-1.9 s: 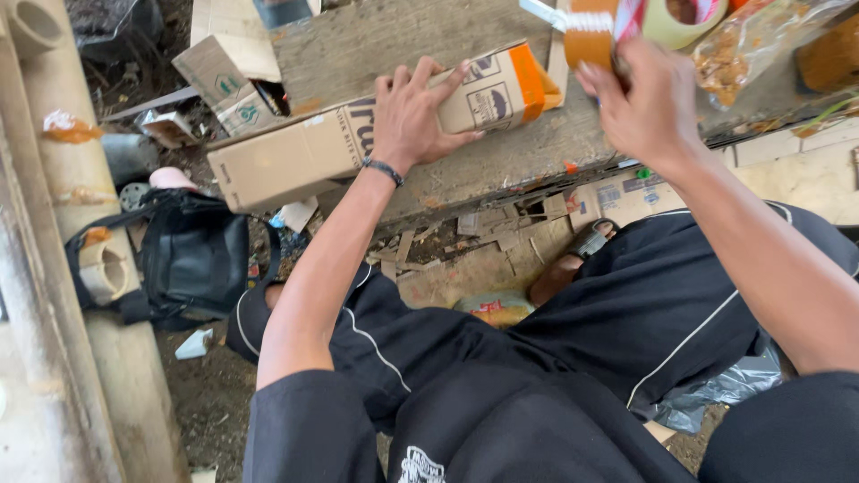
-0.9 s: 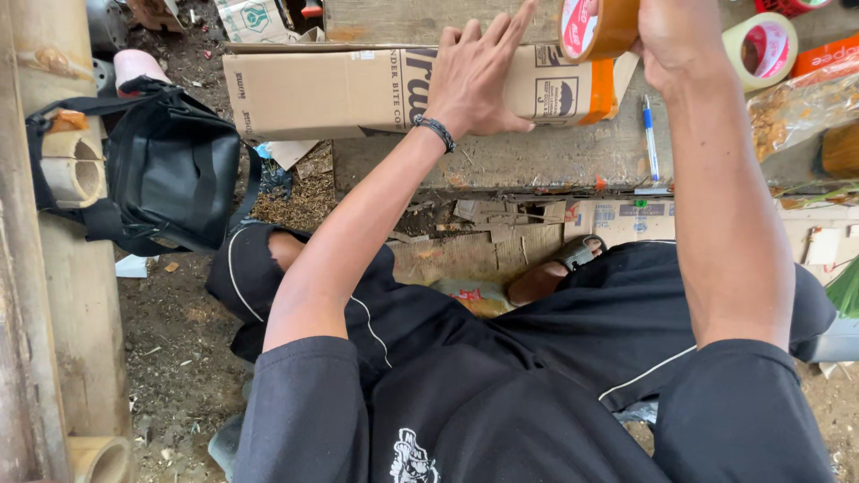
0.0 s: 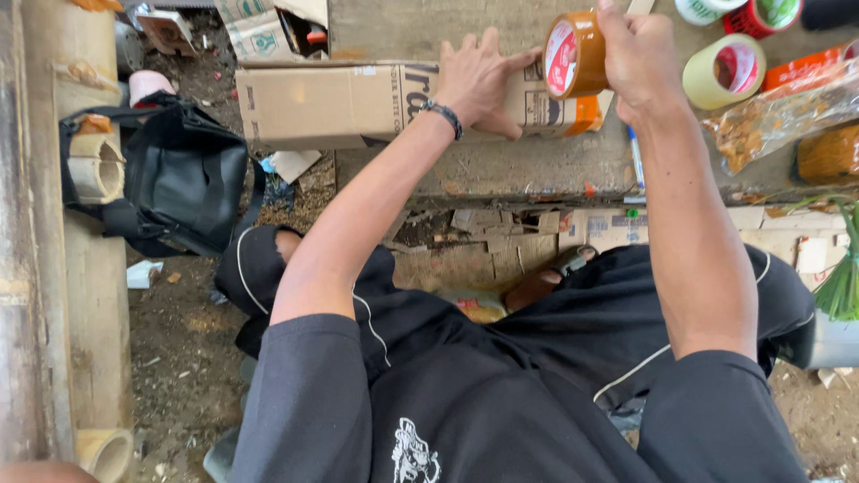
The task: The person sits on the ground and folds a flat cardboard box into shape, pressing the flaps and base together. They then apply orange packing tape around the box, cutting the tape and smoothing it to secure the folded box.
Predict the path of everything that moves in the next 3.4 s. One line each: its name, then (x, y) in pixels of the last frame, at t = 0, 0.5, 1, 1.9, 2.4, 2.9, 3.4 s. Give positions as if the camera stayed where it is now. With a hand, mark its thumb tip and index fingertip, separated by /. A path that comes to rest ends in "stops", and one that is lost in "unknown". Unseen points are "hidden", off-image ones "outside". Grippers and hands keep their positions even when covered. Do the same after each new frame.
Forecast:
long brown cardboard box: (416, 102) (412, 105) (414, 103) (442, 89) (418, 102) stops
orange packing tape roll: (577, 55) (576, 118) (560, 159) (575, 135) (551, 160) (542, 167) (533, 164)
right hand: (607, 3)/(591, 44) (607, 60)/(585, 105) (588, 109)/(569, 148) (603, 87)/(582, 102) (579, 122)/(556, 144) (566, 134)/(540, 151) (556, 129)/(531, 149)

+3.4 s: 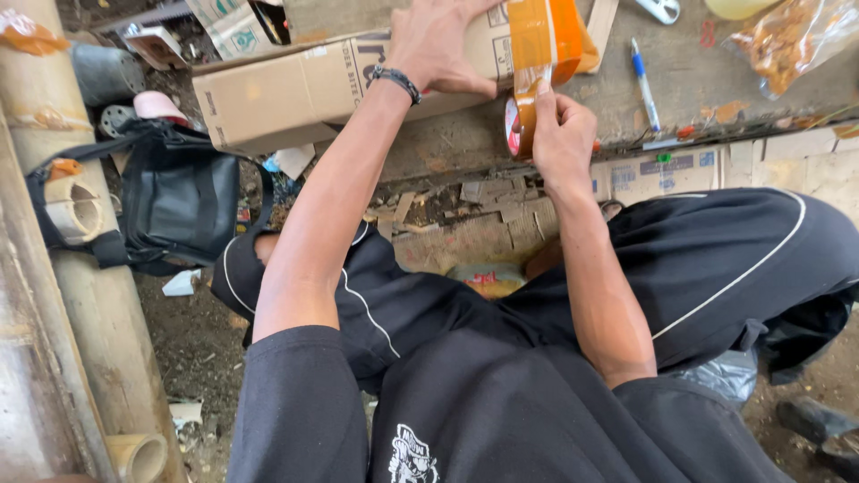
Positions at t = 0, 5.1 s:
long brown cardboard box: (389, 74) (342, 77)
orange packing tape roll: (525, 125) (530, 51)
left hand: (485, 88)/outside (508, 57)/(496, 59)
right hand: (545, 81)/(521, 108) (509, 42)/(527, 30)

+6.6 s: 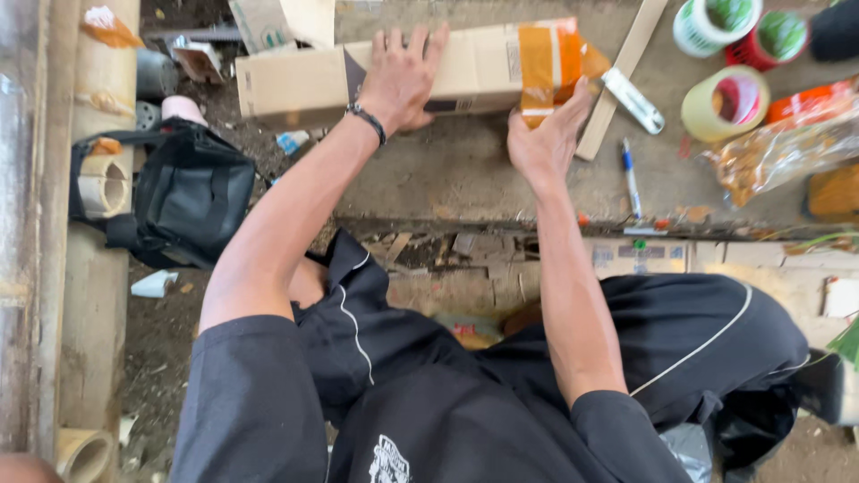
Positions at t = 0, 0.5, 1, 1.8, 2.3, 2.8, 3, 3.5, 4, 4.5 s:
long brown cardboard box: (413, 75) (409, 72) (403, 59) (403, 41) (409, 89) (410, 97) (407, 97) (407, 95) (404, 96) (400, 96)
orange packing tape roll: (537, 113) (540, 100) (546, 81) outside (547, 43) (544, 60) stops
left hand: (426, 122)/(440, 26) (429, 116)/(438, 20) (429, 95)/(432, 31) (449, 84)/outside (443, 130)/(481, 51) (445, 134)/(479, 57) (457, 149)/(491, 67) (475, 125)/(508, 74) (469, 131)/(513, 106) (475, 129)/(516, 98)
right hand: (519, 108)/(593, 72) (519, 105)/(588, 66) (529, 40)/(566, 34) outside outside (537, 9)/(548, 19) (542, 11)/(550, 20) (539, 8)/(552, 18) (538, 15)/(571, 39) (539, 40)/(561, 29)

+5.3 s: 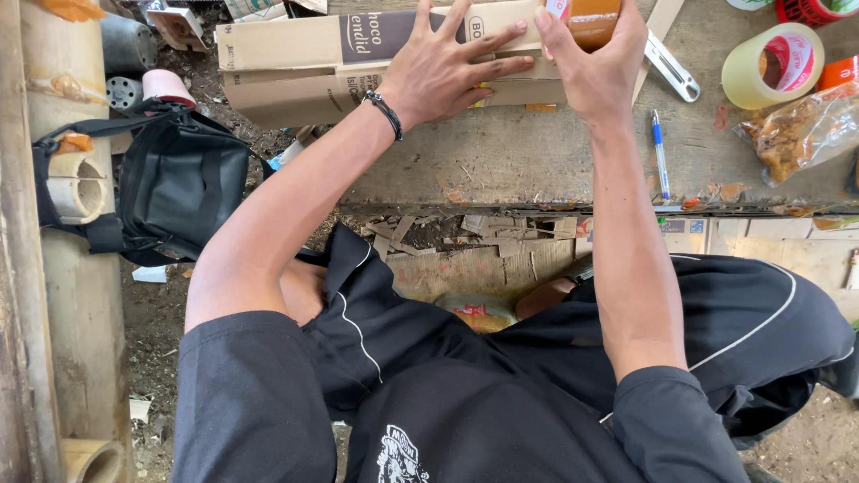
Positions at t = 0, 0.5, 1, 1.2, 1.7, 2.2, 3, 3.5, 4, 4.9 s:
long brown cardboard box: (400, 64) (408, 66) (411, 69) (413, 68) (414, 69) (409, 61) hidden hidden (411, 54) (406, 9)
orange packing tape roll: (580, 19) (578, 22) (578, 22) (578, 22) (578, 22) (580, 19) (565, 124) (557, 126) (546, 127) (565, 17)
left hand: (490, 94)/(536, 63) (491, 91)/(532, 51) (496, 89)/(533, 49) (494, 85)/(526, 34) (521, 91)/(529, 9) (520, 86)/(531, 7) unknown
right hand: (546, 21)/outside (542, 103)/(556, 32) (548, 79)/(548, 31) (543, 77)/(546, 31) (543, 82)/(554, 43) (562, 30)/(577, 9) (552, 102)/(555, 99) (537, 123)/(548, 122) (524, 114)/(535, 116) outside/(551, 5)

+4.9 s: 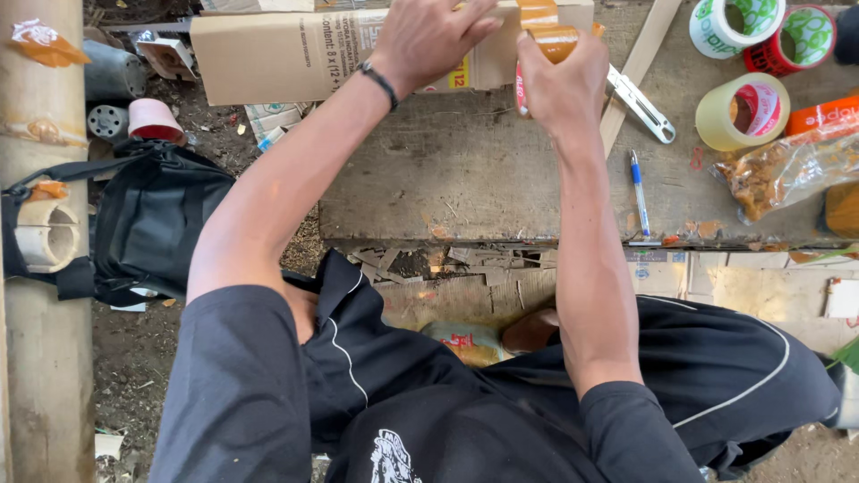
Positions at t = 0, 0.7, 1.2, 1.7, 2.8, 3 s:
long brown cardboard box: (392, 51) hidden hidden (380, 63) (393, 33) hidden
orange packing tape roll: (545, 64) (532, 44) (553, 43) (553, 57) (532, 107) (541, 108)
right hand: (525, 37)/(531, 53) outside/(543, 15) (525, 20)/(546, 18) (531, 41)/(553, 42) (515, 103)/(531, 92) (524, 99)/(539, 87)

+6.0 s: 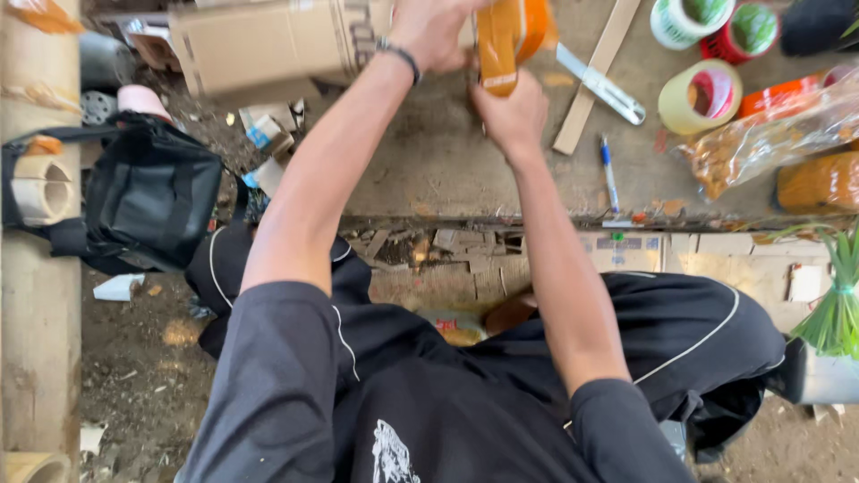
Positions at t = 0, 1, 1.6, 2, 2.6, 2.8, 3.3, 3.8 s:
long brown cardboard box: (362, 38) (354, 93) stops
orange packing tape roll: (497, 81) (473, 160) (475, 170) (485, 171) (484, 172) (483, 172) (475, 166) (455, 163)
white utility knife: (601, 86) (601, 86) (597, 78) (591, 77) (527, 124) (511, 126) (562, 149) (565, 146)
left hand: (482, 73)/outside (493, 149)/(471, 125) (493, 158)/(469, 127) (500, 158)/(467, 130) (498, 161)/(462, 136) (497, 160)/(461, 135) (497, 164)/(459, 130) (476, 169)/(442, 124)
right hand: (472, 86)/(490, 90) (502, 118)/(477, 144) (611, 99)/(618, 89) (611, 77)/(604, 90) (538, 135)/(538, 125) (530, 132)/(529, 128) (577, 152)/(572, 140) (572, 127)/(577, 117)

